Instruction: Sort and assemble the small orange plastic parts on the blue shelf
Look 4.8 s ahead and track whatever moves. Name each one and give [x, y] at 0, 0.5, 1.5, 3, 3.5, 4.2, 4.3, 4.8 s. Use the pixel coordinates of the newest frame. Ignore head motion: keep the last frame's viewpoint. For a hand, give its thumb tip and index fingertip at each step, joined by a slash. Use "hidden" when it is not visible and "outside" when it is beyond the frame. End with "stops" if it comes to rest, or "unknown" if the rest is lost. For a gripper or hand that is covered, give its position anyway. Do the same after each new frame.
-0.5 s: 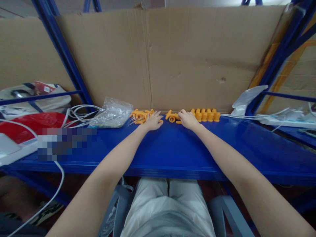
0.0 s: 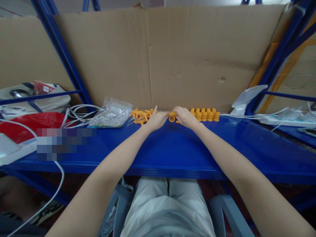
orange T-handle corkscrew: [168, 115] [168, 116] [162, 117] [164, 118] [163, 117] [163, 117] [163, 117] hidden
orange bell-shaped corkscrew sleeve: [175, 115] [173, 116] [182, 114] [193, 120] stops
left hand: [166, 117]/[170, 115] [167, 119]/[167, 120] [166, 116]/[163, 120] [161, 123]/[160, 117] [161, 121]/[161, 116] [160, 124]/[164, 119] [162, 125]/[165, 122] [161, 122]/[161, 115]
right hand: [176, 116]/[170, 113] [171, 119]/[169, 117] [183, 114]/[179, 112] [190, 118]/[192, 116] [191, 118]/[192, 117] [190, 111]/[189, 112] [187, 112]/[185, 113] [176, 122]/[175, 119]

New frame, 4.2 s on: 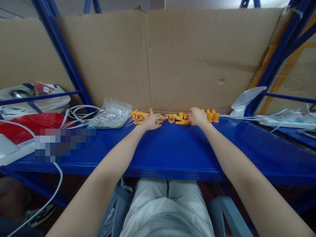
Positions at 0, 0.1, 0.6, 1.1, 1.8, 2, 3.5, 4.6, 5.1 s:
orange T-handle corkscrew: hidden hidden hidden [179, 117] [176, 109] [165, 111] [166, 116] stops
orange bell-shaped corkscrew sleeve: hidden hidden hidden hidden [180, 114] [172, 116] stops
left hand: [160, 125]/[163, 119] [161, 126]/[164, 123] [161, 122]/[160, 116] [159, 122]/[158, 116] [166, 118]/[168, 111] [163, 117]/[164, 118] [163, 117]/[167, 116] [167, 119]/[166, 122] [166, 121]/[167, 122]
right hand: [189, 112]/[189, 113] [186, 113]/[185, 114] [176, 123]/[174, 120] [179, 119]/[175, 119] [174, 112]/[170, 109] [165, 116]/[161, 110] [169, 117]/[166, 114] [173, 118]/[170, 117] [171, 119]/[169, 119]

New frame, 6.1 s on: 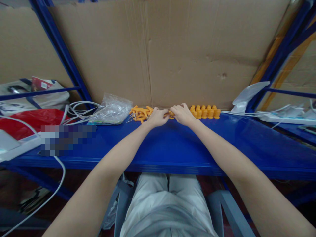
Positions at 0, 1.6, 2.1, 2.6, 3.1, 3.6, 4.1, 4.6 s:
orange T-handle corkscrew: [167, 113] [163, 109] [156, 108] [156, 108] hidden hidden hidden hidden
orange bell-shaped corkscrew sleeve: [173, 113] [200, 116] stops
left hand: [168, 115]/[167, 117] [161, 112]/[163, 110] [160, 117]/[159, 111] [160, 117]/[159, 112] [160, 118]/[163, 115] stops
right hand: [173, 113]/[170, 113] [198, 114]/[200, 116] unknown

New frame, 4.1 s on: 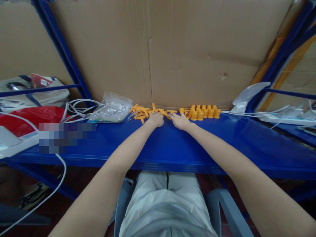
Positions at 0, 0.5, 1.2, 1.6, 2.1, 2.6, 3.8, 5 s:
orange T-handle corkscrew: [171, 111] [171, 112] [168, 109] [165, 105] [169, 110] [169, 112] [170, 115] [166, 114]
orange bell-shaped corkscrew sleeve: [170, 117] [170, 117] [174, 111] [173, 109] [174, 111] [174, 112] [175, 114] [178, 107]
left hand: [162, 118]/[163, 118] [162, 118]/[163, 116] [164, 118]/[167, 110] [167, 111]/[171, 109] [169, 113]/[171, 112] [169, 114]/[170, 114] [170, 116]/[170, 117] [170, 109]/[173, 115]
right hand: [173, 119]/[166, 115] [172, 119]/[166, 112] [174, 115]/[171, 113] [174, 111]/[171, 110] [177, 113]/[170, 108] [175, 113]/[172, 112] [174, 115]/[172, 113] [182, 106]/[177, 105]

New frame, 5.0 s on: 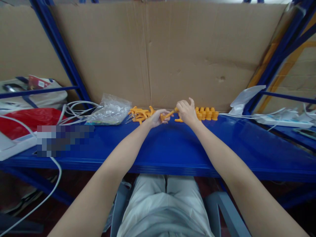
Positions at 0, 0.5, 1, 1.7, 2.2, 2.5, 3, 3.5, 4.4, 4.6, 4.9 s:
orange T-handle corkscrew: [164, 117] [160, 107] [161, 110] [160, 111] [160, 111] [160, 111] [160, 111] [160, 111] hidden hidden hidden
orange bell-shaped corkscrew sleeve: [177, 109] [211, 109] [209, 112] [207, 118] stops
orange T-handle corkscrew: [179, 120] [179, 120] [179, 120] [179, 120] [177, 121] [176, 122] [173, 122] [171, 117] [170, 114] stops
orange bell-shaped corkscrew sleeve: hidden [180, 113] [180, 113] [180, 113] [178, 114] [176, 115] [176, 118] [176, 116] [175, 114] stops
left hand: [169, 112]/[171, 118] [162, 109]/[162, 109] [162, 115]/[164, 112] [161, 118]/[162, 115] [162, 120]/[162, 115] [163, 118]/[164, 113] [170, 126]/[173, 122] [167, 121]/[171, 121] [168, 116]/[170, 115] [169, 116]/[170, 116] [172, 114]/[171, 116]
right hand: [181, 108]/[176, 108] [207, 109]/[210, 108] unknown

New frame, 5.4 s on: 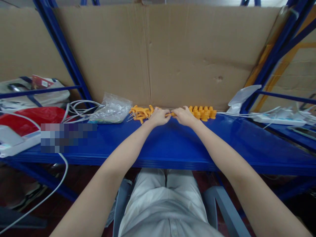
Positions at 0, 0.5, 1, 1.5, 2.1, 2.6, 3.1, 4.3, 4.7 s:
orange T-handle corkscrew: [168, 115] [166, 114] [164, 114] [160, 114] [161, 113] [160, 110] [161, 110] [160, 112] [160, 112]
orange bell-shaped corkscrew sleeve: [174, 115] [174, 109] [175, 108] [172, 110] [183, 103] [214, 110] [210, 117] stops
left hand: [169, 115]/[168, 118] [172, 112]/[172, 115] [169, 111]/[173, 113] [165, 110]/[166, 115] [166, 109]/[168, 113] [161, 112]/[162, 111] [160, 113]/[162, 111] [166, 120]/[164, 116] [163, 118]/[163, 114]
right hand: [173, 116]/[170, 113] [177, 108]/[171, 108] [179, 105]/[173, 105] [173, 113]/[170, 110] [184, 106]/[181, 101] [212, 111]/[215, 110] [208, 115]/[211, 113] [182, 117]/[180, 116] [180, 118]/[182, 114]

